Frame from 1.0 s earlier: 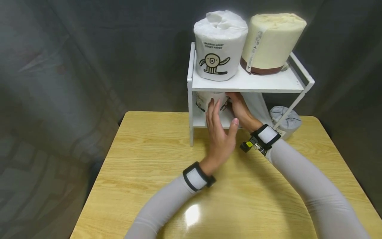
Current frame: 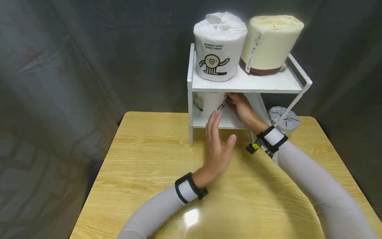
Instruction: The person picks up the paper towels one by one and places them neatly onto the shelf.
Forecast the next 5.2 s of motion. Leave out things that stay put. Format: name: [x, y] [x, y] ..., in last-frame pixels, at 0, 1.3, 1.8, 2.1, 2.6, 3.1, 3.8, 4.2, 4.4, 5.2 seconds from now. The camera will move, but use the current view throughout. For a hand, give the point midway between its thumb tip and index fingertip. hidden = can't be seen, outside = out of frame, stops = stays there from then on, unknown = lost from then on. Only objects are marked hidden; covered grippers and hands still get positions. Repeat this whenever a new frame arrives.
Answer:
left hand: [230, 123] [228, 141] [225, 149] [224, 154] [225, 159] [225, 161] [223, 162] [223, 164] [223, 165] [222, 169]
right hand: [231, 88] [236, 122] [242, 135] [246, 139] [258, 144] [272, 145] [296, 131] [302, 123] [300, 119] [290, 109]

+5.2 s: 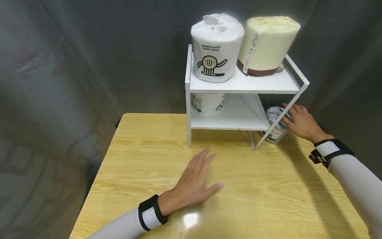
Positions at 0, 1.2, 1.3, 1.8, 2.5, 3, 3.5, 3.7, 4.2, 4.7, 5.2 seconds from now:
grey-wrapped paper roll: [277, 125] [276, 125] [276, 125] [276, 126] [278, 129] [281, 133] [281, 139] [281, 142] [278, 153] [269, 161] [264, 167]
left hand: [221, 170] [221, 175] [220, 175] [222, 175] [222, 176] [223, 176] stops
right hand: [287, 109] [278, 109] [278, 109] [278, 111] [281, 115] [286, 119] [288, 126] [288, 129] [284, 140] [274, 152] [265, 158]

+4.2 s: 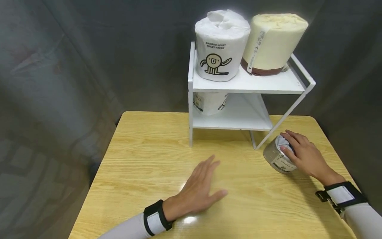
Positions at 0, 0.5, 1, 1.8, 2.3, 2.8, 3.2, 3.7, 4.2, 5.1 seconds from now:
grey-wrapped paper roll: [282, 154] [274, 163] [267, 169] [251, 178] [247, 179] [241, 179] [236, 180] [228, 181] stops
left hand: [226, 177] [227, 177] [227, 178] [226, 178] [225, 177] [223, 175] [220, 173] [213, 171] [210, 168] [209, 167]
right hand: [287, 141] [276, 152] [267, 159] [247, 171] [242, 172] [236, 172] [228, 174] [219, 177] [228, 171] [250, 171]

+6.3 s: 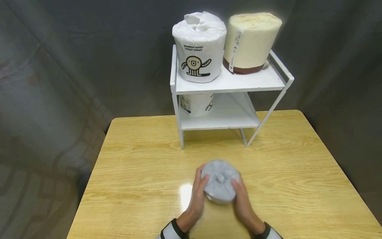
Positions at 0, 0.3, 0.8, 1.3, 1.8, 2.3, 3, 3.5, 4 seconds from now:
grey-wrapped paper roll: [220, 181] [220, 181] [218, 182] [219, 177] [222, 169] [225, 160] [232, 147] [235, 138] [237, 129]
left hand: [210, 171] [211, 171] [209, 171] [209, 166] [211, 157] [214, 148] [219, 133] [223, 124] [225, 114]
right hand: [234, 173] [235, 173] [232, 173] [233, 169] [238, 160] [242, 151] [247, 136] [251, 125] [252, 116]

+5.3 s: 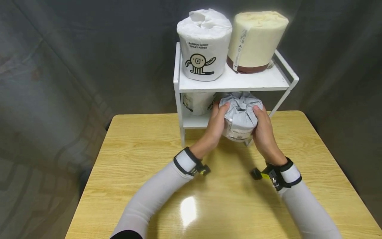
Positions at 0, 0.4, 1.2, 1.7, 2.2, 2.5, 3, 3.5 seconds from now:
grey-wrapped paper roll: [241, 118] [240, 115] [242, 111] [242, 109] [243, 107] [242, 106] [242, 104] hidden
left hand: [227, 99] [230, 96] [229, 87] [232, 83] stops
right hand: [256, 101] [255, 100] [255, 92] [257, 87] [257, 85] [259, 82] [259, 81] unknown

